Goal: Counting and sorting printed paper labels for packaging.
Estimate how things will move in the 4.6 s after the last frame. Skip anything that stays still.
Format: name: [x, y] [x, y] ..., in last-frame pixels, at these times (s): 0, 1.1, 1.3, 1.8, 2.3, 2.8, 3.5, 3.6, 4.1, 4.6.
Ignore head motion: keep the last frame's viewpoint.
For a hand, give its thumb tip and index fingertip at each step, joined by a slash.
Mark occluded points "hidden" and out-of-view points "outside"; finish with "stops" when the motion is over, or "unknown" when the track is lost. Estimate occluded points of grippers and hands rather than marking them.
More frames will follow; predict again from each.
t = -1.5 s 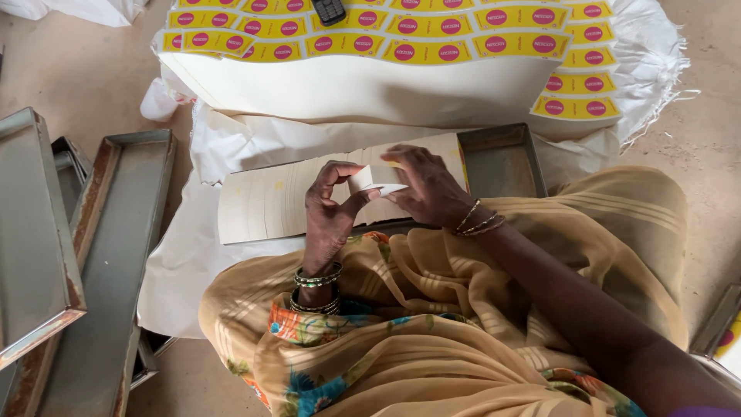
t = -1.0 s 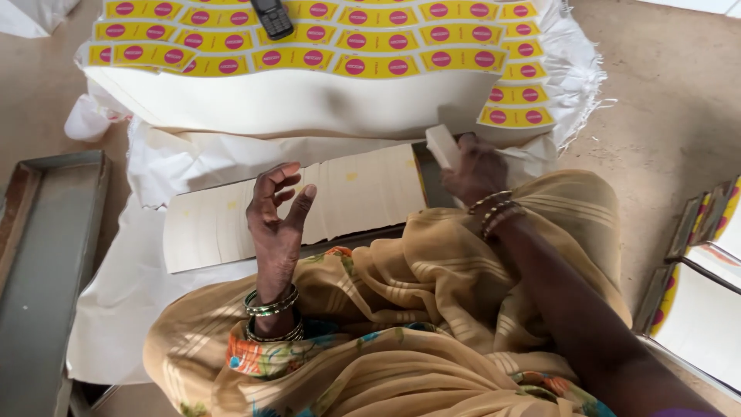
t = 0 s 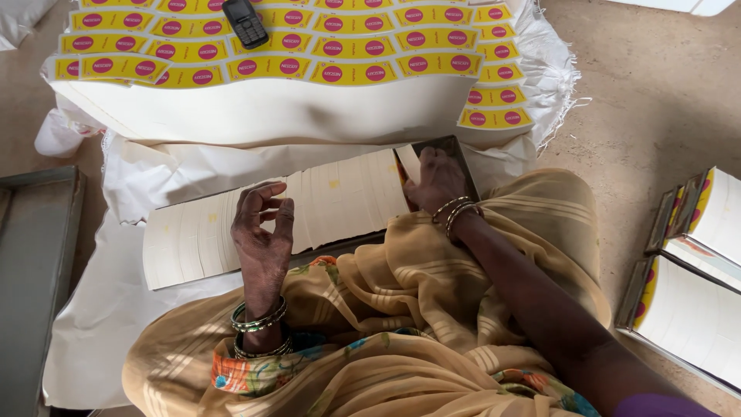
small bundle of yellow and pink labels: [494, 118] [494, 118] [494, 118] [494, 118] [494, 118] [494, 118] [473, 116] [476, 116] [476, 119] [477, 98]
small bundle of yellow and pink labels: [492, 96] [492, 96] [492, 96] [492, 96] [492, 96] [492, 96] [472, 97] [475, 97] [475, 102] [480, 83]
left hand: [288, 202]/[284, 187] [288, 208]/[284, 195] [288, 205]/[287, 192] [459, 33]/[451, 14] [466, 41]/[440, 12] [463, 43]/[437, 13] [463, 45]/[437, 15] [464, 46]/[439, 15] [464, 47]/[438, 16] [467, 43]/[442, 12]
right hand: [411, 182]/[428, 157] [386, 174]/[401, 134] [391, 171]/[408, 131] [493, 146]/[502, 134] [494, 147]/[501, 117] [493, 139]/[491, 120] [476, 126]/[465, 105] [474, 122]/[468, 111] [480, 131]/[470, 114] [471, 115]/[468, 114]

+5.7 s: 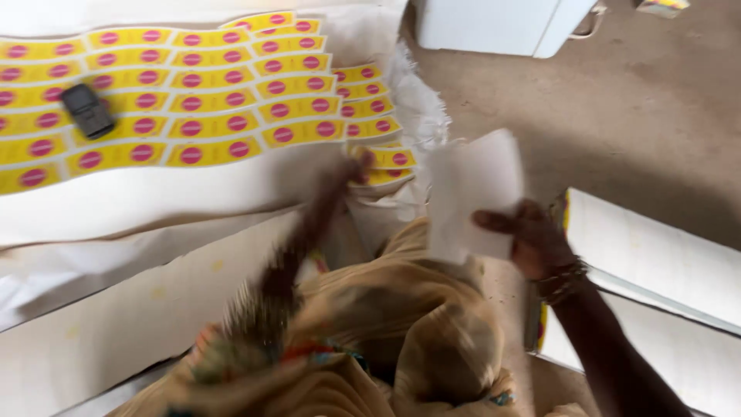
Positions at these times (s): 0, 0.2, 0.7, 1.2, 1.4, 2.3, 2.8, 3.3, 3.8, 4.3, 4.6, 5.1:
small bundle of yellow and pink labels: [454, 206] [345, 276] [209, 320] [228, 308] [196, 315] [231, 310] [245, 304] [234, 320] [337, 226] [333, 251] [343, 251] [347, 246]
small bundle of yellow and pink labels: [492, 191] [387, 245] [370, 212] [402, 179] [402, 179] [402, 179] [402, 179] [402, 179] [402, 179] [402, 179] [402, 179] [405, 166]
left hand: [357, 162]/[360, 161] [351, 257]/[359, 246] [201, 322]/[217, 297] [212, 301]/[229, 272] [185, 305]/[190, 290] [251, 308]/[232, 290] [245, 317]/[222, 291] [252, 308]/[227, 299] [245, 316]/[238, 310] [282, 318]/[279, 316] [342, 358]/[338, 356] [337, 338]/[331, 340]
right hand: [481, 220]/[474, 208] [383, 268]/[376, 251] [351, 257]/[344, 224] [234, 296]/[245, 256] [237, 310]/[246, 279] [249, 313]/[216, 273] [282, 303]/[259, 247] [272, 303]/[262, 274] [354, 230]/[365, 217] [338, 254]/[357, 236] [338, 250]/[355, 226] [410, 175]/[422, 146]

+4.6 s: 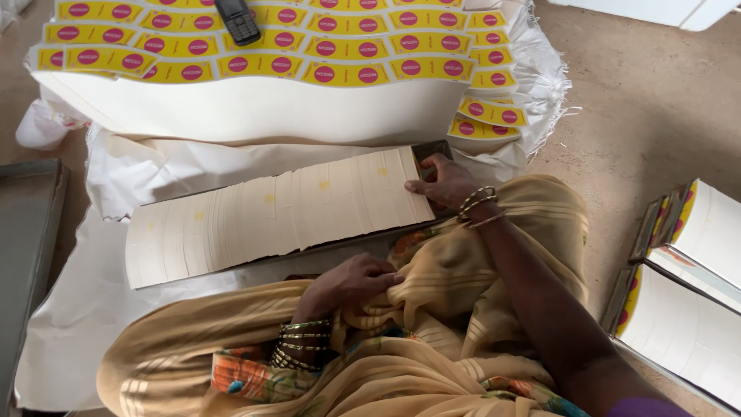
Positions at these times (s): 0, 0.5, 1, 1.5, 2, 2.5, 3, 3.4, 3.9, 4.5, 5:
small bundle of yellow and pink labels: [492, 114] [486, 113] [482, 101] [474, 101] [476, 95] [355, 193] [331, 205] [336, 213] [346, 203] [335, 210] [339, 206]
left hand: [402, 275]/[394, 278] [398, 259]/[388, 264] [396, 251]/[387, 257] [395, 254]/[382, 262] [397, 253]/[384, 260] [362, 223]/[330, 171] [309, 212]/[299, 206] [312, 235]/[303, 208] [320, 221]/[319, 195] [306, 231]/[309, 207] [336, 210]/[325, 193]
right hand: [405, 187]/[422, 169] [484, 129]/[502, 101] [487, 124]/[488, 97] [486, 118]/[471, 105] [485, 113]/[481, 103] [378, 192]/[374, 176] [357, 205]/[355, 188] [367, 207]/[358, 192] [374, 202]/[358, 178] [361, 213]/[348, 179] [361, 211]/[357, 189]

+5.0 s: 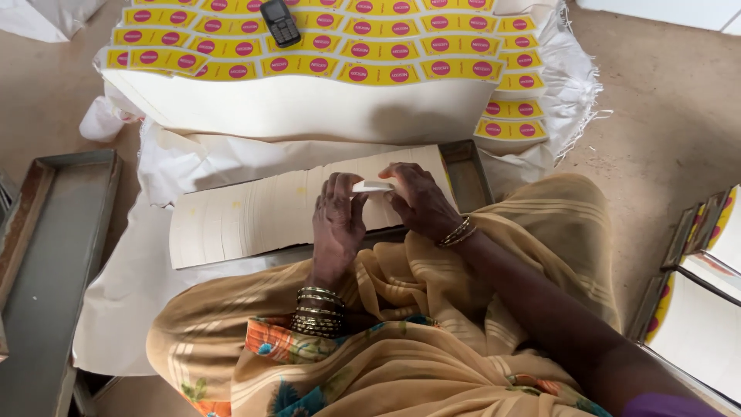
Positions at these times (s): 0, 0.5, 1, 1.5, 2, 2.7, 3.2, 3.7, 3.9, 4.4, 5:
small bundle of yellow and pink labels: [373, 186] [471, 152] [457, 174] [471, 179] [471, 179] [471, 179] [471, 179] [471, 179] [471, 179] hidden hidden
double-width bundle of paper labels: [520, 71] [520, 71] [520, 71] [520, 71] [520, 71] [537, 52] [538, 54] [533, 67] [544, 32] [609, 126] [356, 237]
left hand: [369, 192]/[360, 175] [354, 186]/[347, 171] [360, 194]/[359, 182] [367, 182]/[368, 175] [520, 31]/[505, 3] [516, 43]/[492, 16] [522, 47]/[495, 22] [516, 50]/[493, 25] [514, 50]/[491, 26] [499, 71]/[501, 84] [354, 221]/[351, 202]
right hand: [392, 196]/[390, 175] [478, 169]/[483, 160] [452, 173]/[464, 167] [478, 169]/[485, 156] [535, 111]/[532, 72] [525, 82]/[518, 60] [501, 86]/[505, 81] [527, 91]/[518, 66] [545, 55]/[545, 51] [598, 159]/[578, 150] [386, 216]/[376, 203]

